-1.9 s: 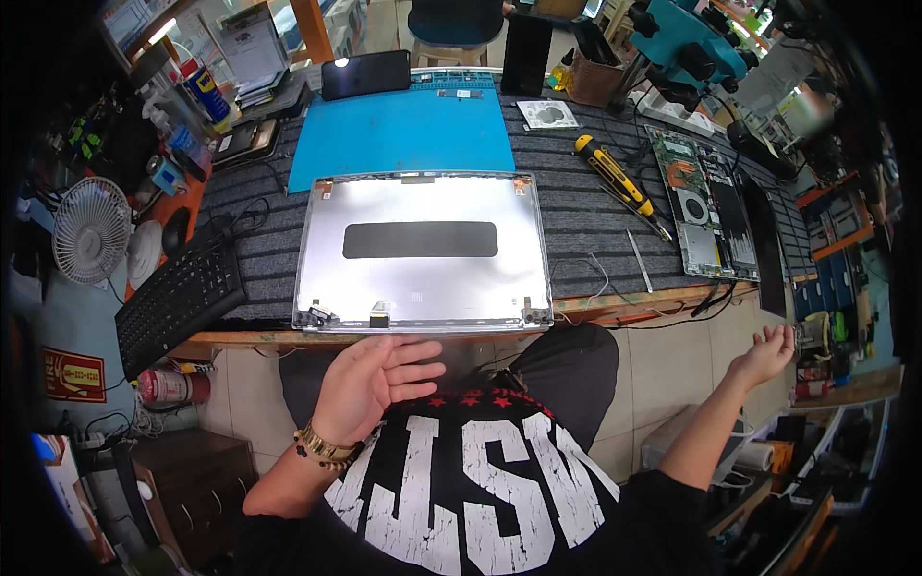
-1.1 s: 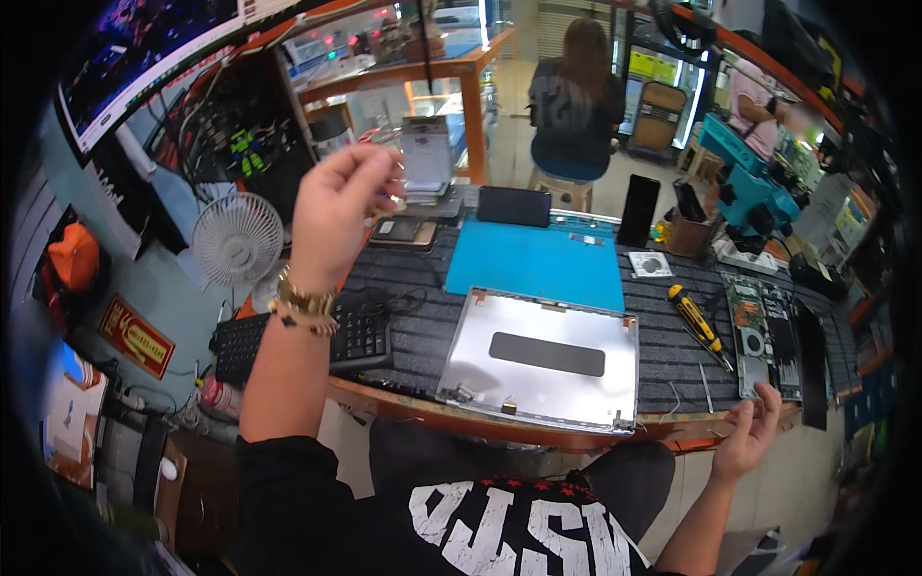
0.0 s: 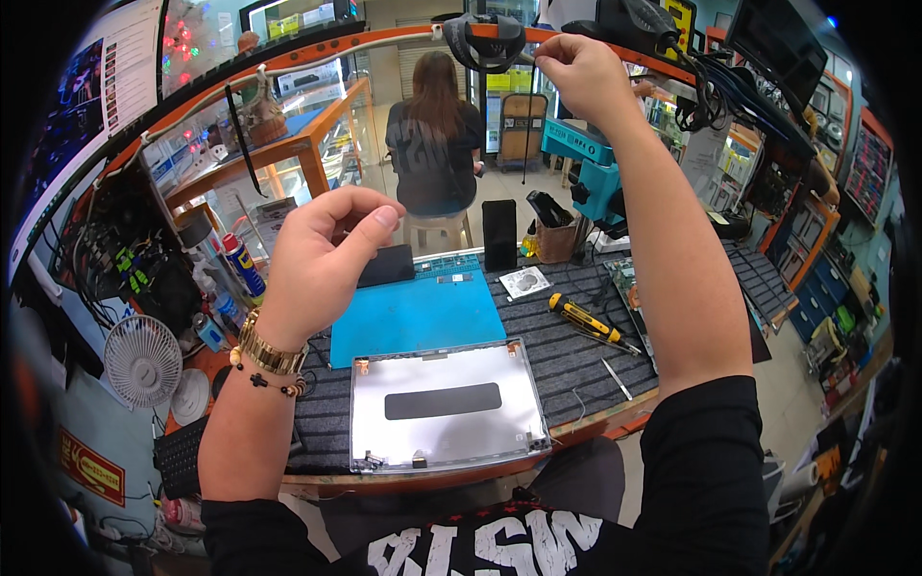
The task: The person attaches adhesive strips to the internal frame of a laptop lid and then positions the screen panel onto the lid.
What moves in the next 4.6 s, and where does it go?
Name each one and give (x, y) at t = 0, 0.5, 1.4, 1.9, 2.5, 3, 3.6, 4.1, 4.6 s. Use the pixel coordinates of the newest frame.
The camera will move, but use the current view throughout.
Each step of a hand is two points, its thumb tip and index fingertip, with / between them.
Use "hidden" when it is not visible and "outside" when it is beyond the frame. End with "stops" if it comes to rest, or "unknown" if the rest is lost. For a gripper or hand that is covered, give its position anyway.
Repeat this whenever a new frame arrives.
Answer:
black adhesive strip: (527, 58) (532, 59) (535, 226) (580, 289) (570, 355) (591, 423) (585, 421) (573, 422) (566, 422)
right hand: (541, 61)/(543, 56) (548, 61)/(549, 57) (563, 149)/(563, 150) (608, 186)/(607, 182) (594, 288)/(596, 291) (618, 441)/(624, 429) (602, 436)/(606, 415) (591, 435)/(584, 427) (590, 436)/(586, 433)

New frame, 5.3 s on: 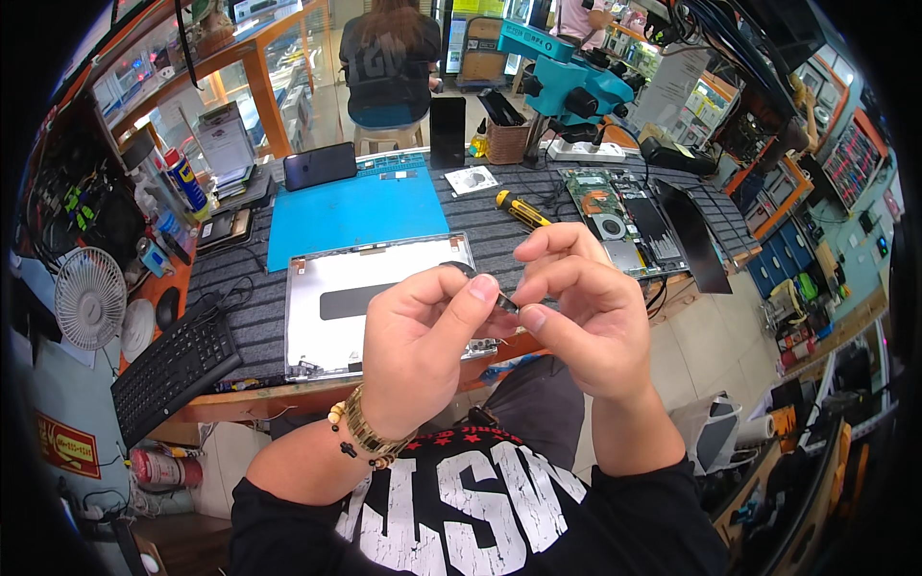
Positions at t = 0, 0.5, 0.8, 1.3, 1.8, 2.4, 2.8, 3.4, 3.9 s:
black adhesive strip: (498, 297) (500, 300) (486, 293) (495, 303) (514, 321) (557, 339) (561, 359) (565, 357) (550, 347)
left hand: (483, 280)/(494, 309) (485, 283)/(492, 315) (458, 266)/(472, 296) (456, 283)/(497, 314) (494, 350)/(500, 394) (288, 268)/(327, 314) (549, 363)/(565, 354) (558, 366)/(558, 353) (539, 352)/(539, 350)
right hand: (525, 318)/(521, 305) (524, 328)/(532, 316) (537, 327)/(546, 316) (530, 328)/(533, 316) (572, 329)/(570, 318) (591, 336)/(589, 325) (584, 360)/(585, 346) (585, 358)/(587, 345) (568, 349)/(573, 339)

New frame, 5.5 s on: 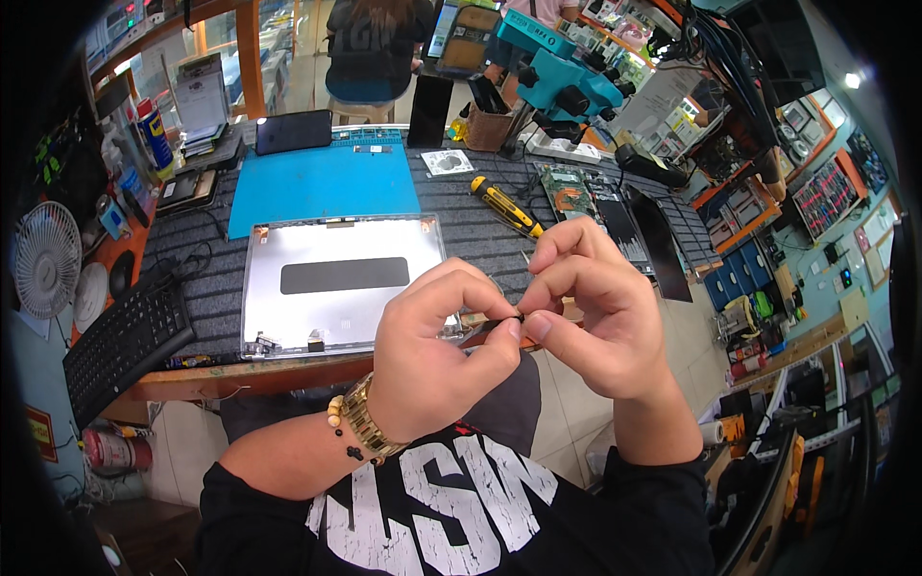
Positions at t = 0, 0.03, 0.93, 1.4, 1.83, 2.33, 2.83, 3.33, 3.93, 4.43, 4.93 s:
black adhesive strip: (487, 328) (485, 329) (478, 330) (481, 333) (482, 336) (512, 323) (509, 326) (506, 327) (519, 330) (511, 334) (525, 338)
left hand: (509, 331)/(501, 321) (509, 331)/(500, 320) (503, 333)/(501, 327) (503, 332)/(489, 325) (499, 334)/(499, 331) (499, 333)/(496, 328) (493, 333)/(497, 331) (487, 335)/(489, 332) (507, 341)/(513, 335) (501, 341)/(503, 338) (520, 346)/(525, 337)
right hand: (532, 326)/(533, 311) (531, 326)/(533, 310) (530, 312)/(528, 314) (525, 331)/(528, 316) (531, 324)/(534, 319) (530, 326)/(530, 321) (541, 315)/(549, 310) (628, 324)/(636, 323) (642, 296)/(633, 296) (654, 297)/(644, 298) (681, 331)/(681, 326)

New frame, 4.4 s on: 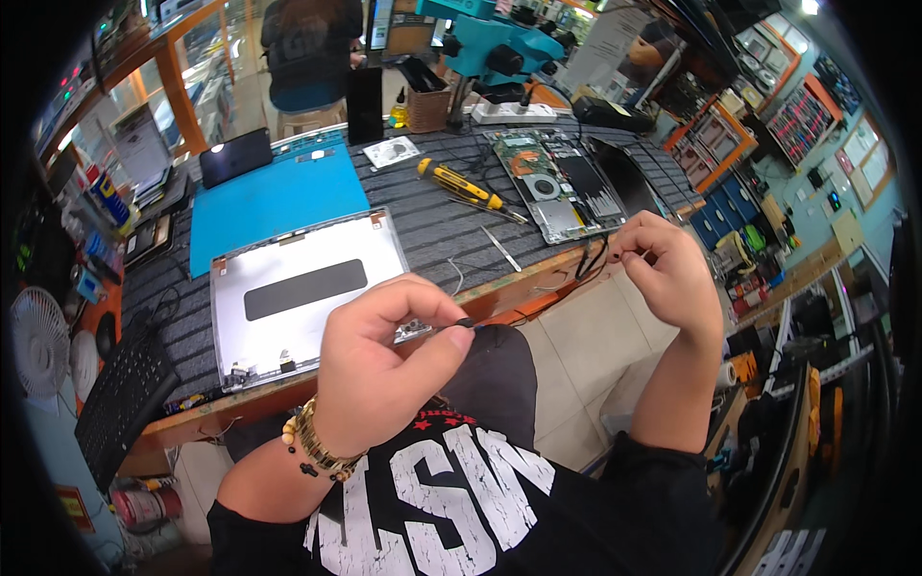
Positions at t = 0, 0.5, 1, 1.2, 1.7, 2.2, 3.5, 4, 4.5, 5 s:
black adhesive strip: (462, 324) (478, 326) (496, 329) (491, 336) (477, 339) (408, 246) (401, 267) (406, 271) stops
left hand: (452, 334)/(454, 330) (474, 336)/(478, 325) (479, 333)/(486, 332) (470, 334)/(484, 335) (433, 328)/(457, 369) (361, 239)/(351, 248) (388, 230)/(377, 231) (388, 236)/(379, 235) (384, 237)/(375, 235) (380, 237)/(372, 236)
right hand: (630, 253)/(620, 255) (671, 284)/(670, 278) (516, 335)/(504, 313) (508, 335)/(505, 322) (542, 288)/(533, 273) (473, 260)/(470, 251) (435, 335)/(424, 309) (448, 382)/(434, 315) (451, 387)/(438, 320) (447, 395)/(441, 318)

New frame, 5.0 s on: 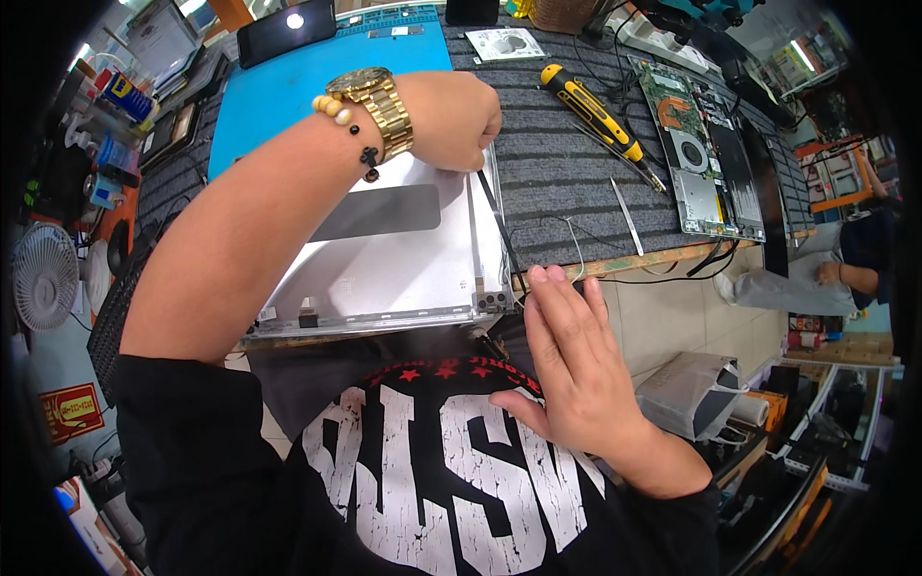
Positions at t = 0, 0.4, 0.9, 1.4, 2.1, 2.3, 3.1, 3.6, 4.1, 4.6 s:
metal tweezers: (605, 150) (605, 150) (605, 150) (600, 151) (506, 252) (517, 256) (520, 266) stops
right hand: (504, 401)/(529, 306) (551, 389)/(561, 336) (635, 181)/(635, 160) (649, 179)/(648, 170) (561, 297)/(533, 268) (573, 302)/(548, 269) (565, 310)/(549, 275) (565, 315)/(551, 281) (567, 309)/(556, 278) (568, 307)/(555, 278)

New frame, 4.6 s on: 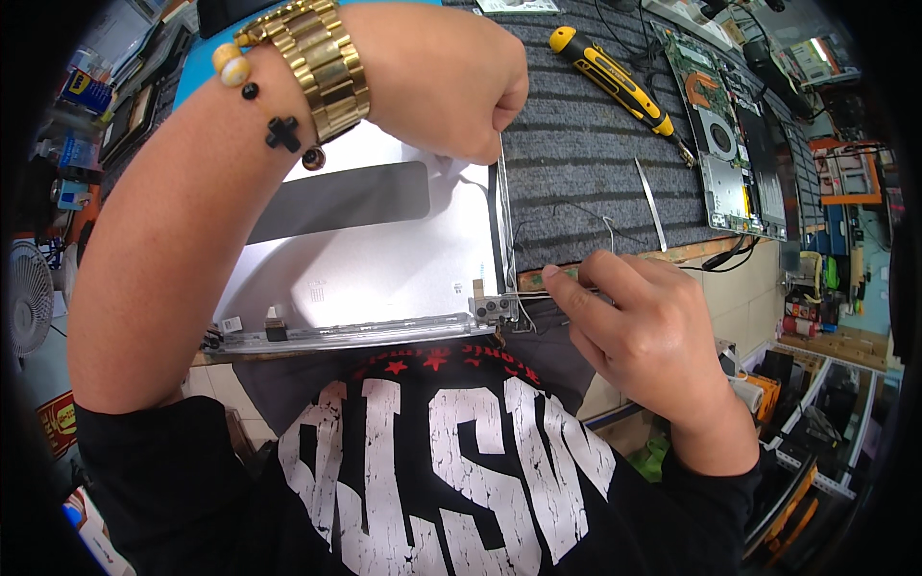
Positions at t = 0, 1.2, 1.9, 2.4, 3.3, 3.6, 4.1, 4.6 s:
black adhesive strip: (496, 223) (497, 222) (494, 209) (492, 198) stops
left hand: (471, 140)/(453, 131) (471, 136)/(460, 128) (475, 134)/(467, 120) (466, 123)/(482, 110) (483, 113)/(492, 106) (484, 103)/(488, 96) (489, 93)/(493, 92) (482, 93)/(480, 94)
right hand: (583, 316)/(569, 281) (580, 316)/(573, 287) (577, 320)/(570, 289) (575, 320)/(572, 296) stops

